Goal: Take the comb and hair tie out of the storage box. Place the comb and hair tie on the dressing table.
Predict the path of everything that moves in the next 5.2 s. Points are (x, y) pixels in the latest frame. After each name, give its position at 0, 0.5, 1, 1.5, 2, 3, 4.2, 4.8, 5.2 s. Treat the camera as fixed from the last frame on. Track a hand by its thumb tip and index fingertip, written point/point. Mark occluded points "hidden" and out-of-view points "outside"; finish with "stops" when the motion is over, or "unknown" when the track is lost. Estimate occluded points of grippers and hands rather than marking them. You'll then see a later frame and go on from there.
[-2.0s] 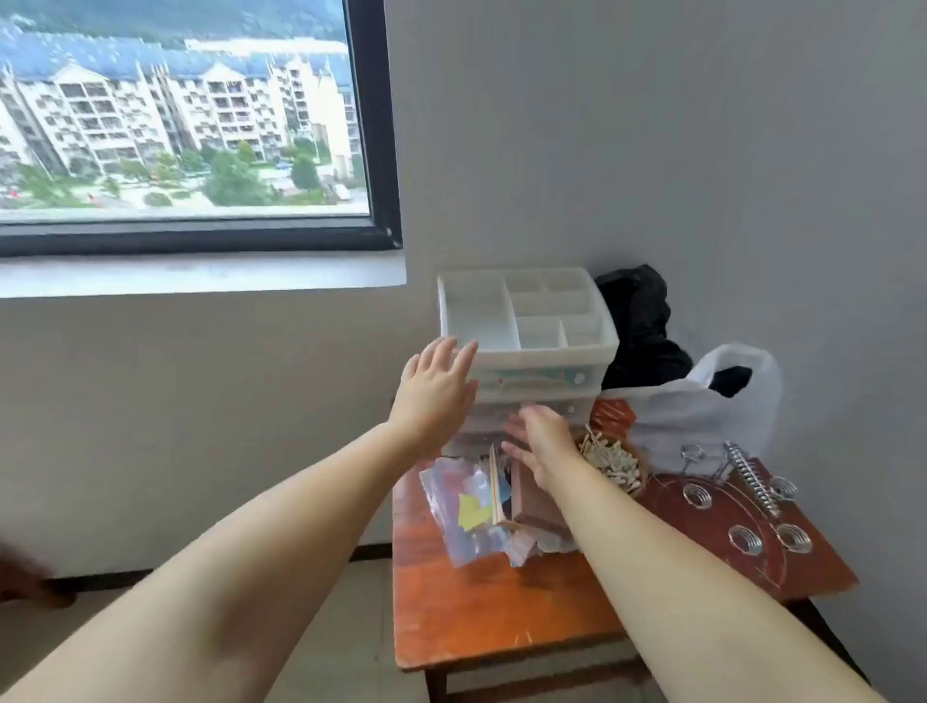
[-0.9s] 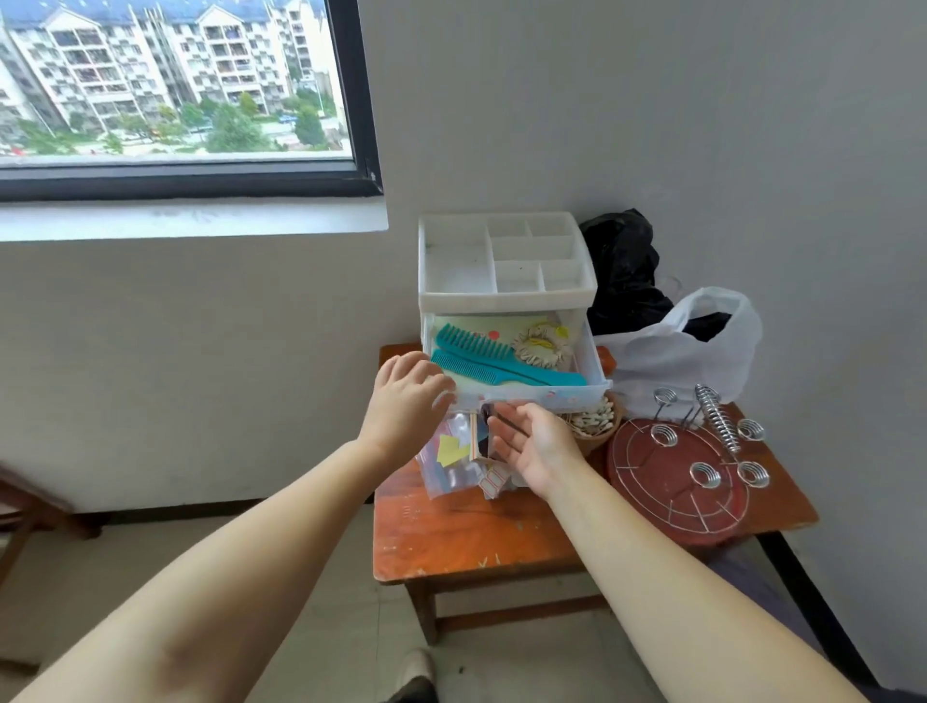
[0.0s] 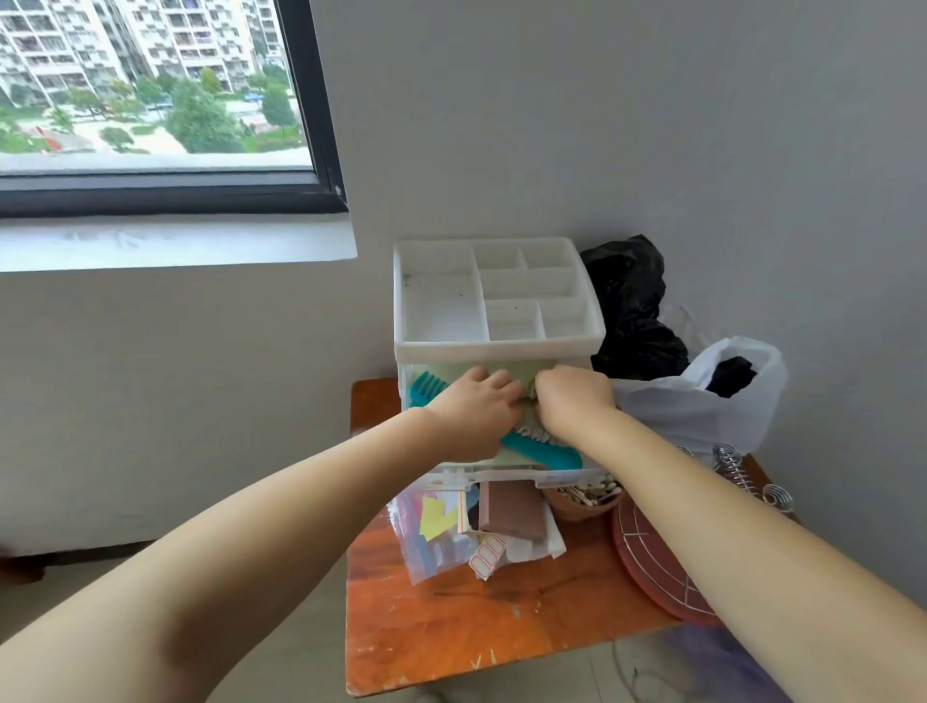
teal wide-tooth comb: (500, 428) (494, 440) (507, 430) (403, 499) outside hidden hidden hidden hidden
patterned hair tie: (536, 412) (539, 422) (555, 395) (506, 416) outside hidden hidden hidden hidden
left hand: (501, 436)/(514, 415) (501, 453)/(510, 423) (506, 427)/(517, 415) (386, 475)/(378, 473) outside unknown
right hand: (554, 401)/(548, 390) (531, 401)/(540, 393) (567, 385)/(564, 392) (501, 387)/(503, 398) outside unknown

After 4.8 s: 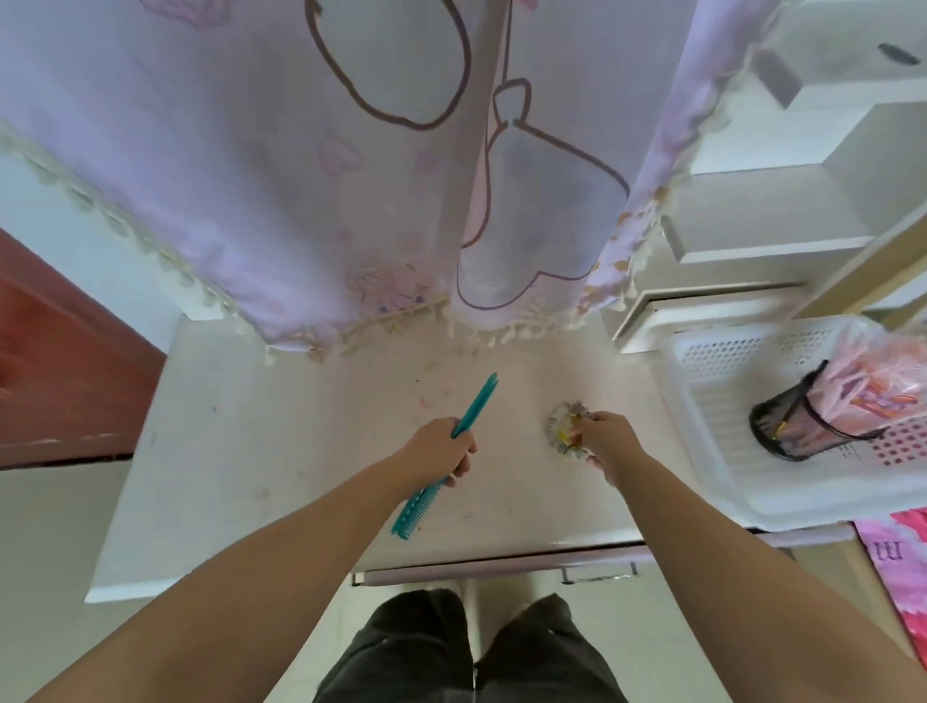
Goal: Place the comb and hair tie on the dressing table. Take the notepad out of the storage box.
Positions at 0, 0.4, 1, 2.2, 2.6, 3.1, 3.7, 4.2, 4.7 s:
teal wide-tooth comb: (443, 458) (496, 420) (500, 412) (491, 464) (491, 464) hidden hidden hidden hidden
left hand: (469, 435)/(473, 450) (509, 423)/(502, 430) (481, 413)/(479, 425) (576, 446)/(581, 410) outside unknown
right hand: (578, 432)/(575, 434) (574, 380)/(570, 398) (515, 438)/(505, 456) (598, 471)/(629, 437) outside unknown

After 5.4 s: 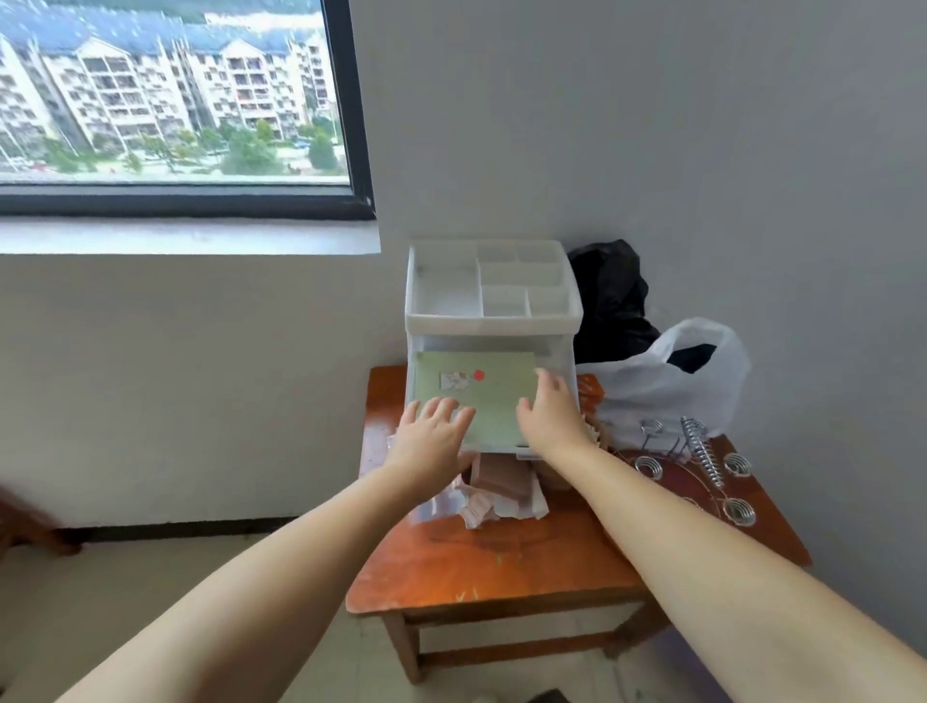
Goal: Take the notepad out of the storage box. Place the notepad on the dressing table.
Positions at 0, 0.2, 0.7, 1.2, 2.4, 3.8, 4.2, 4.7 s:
clear plastic drawer: (490, 399) (490, 399) (490, 399) (490, 399) (489, 351) hidden hidden hidden
green cartoon notepad: (477, 394) (476, 394) (481, 385) (485, 350) (456, 391) hidden hidden hidden
left hand: (475, 445)/(471, 403) (476, 449)/(473, 417) (493, 448)/(485, 389) (461, 368)/(475, 362) (442, 388)/(443, 390) unknown
right hand: (525, 398)/(534, 373) (519, 397)/(537, 384) (533, 358)/(540, 381) (563, 424)/(548, 446) (520, 350)/(503, 343) unknown

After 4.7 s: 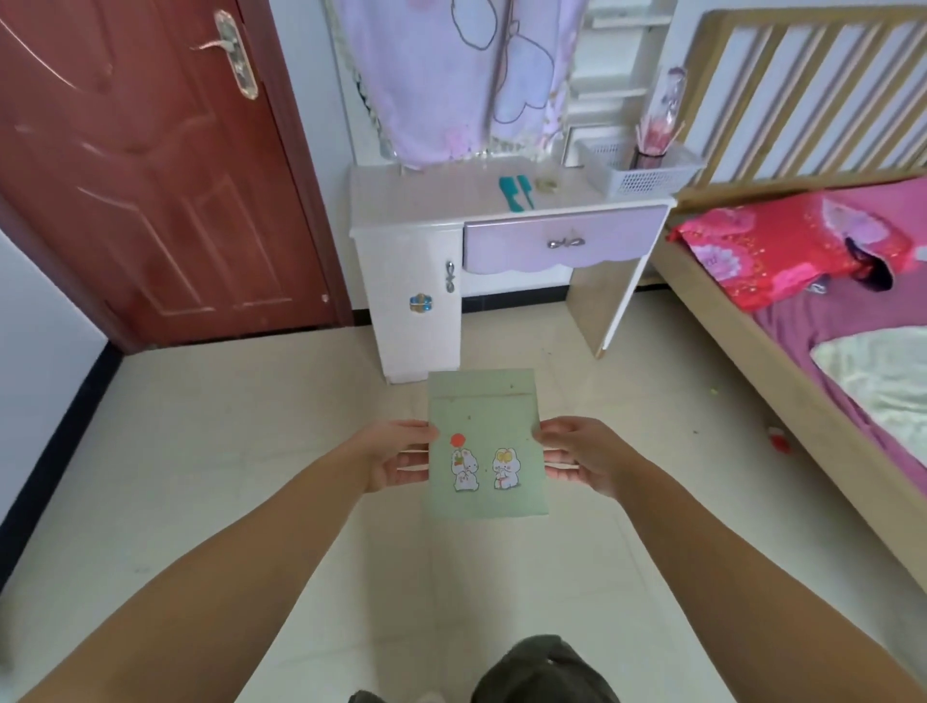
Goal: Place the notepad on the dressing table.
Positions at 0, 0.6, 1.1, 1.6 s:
green cartoon notepad: (485, 444) (482, 224) (468, 188) (467, 195)
left hand: (438, 435)/(441, 431) (455, 221)/(457, 222) (446, 186)/(452, 183) (444, 192)/(448, 199)
right hand: (532, 435)/(527, 433) (510, 218)/(507, 216) (492, 183)/(489, 187) (493, 189)/(487, 196)

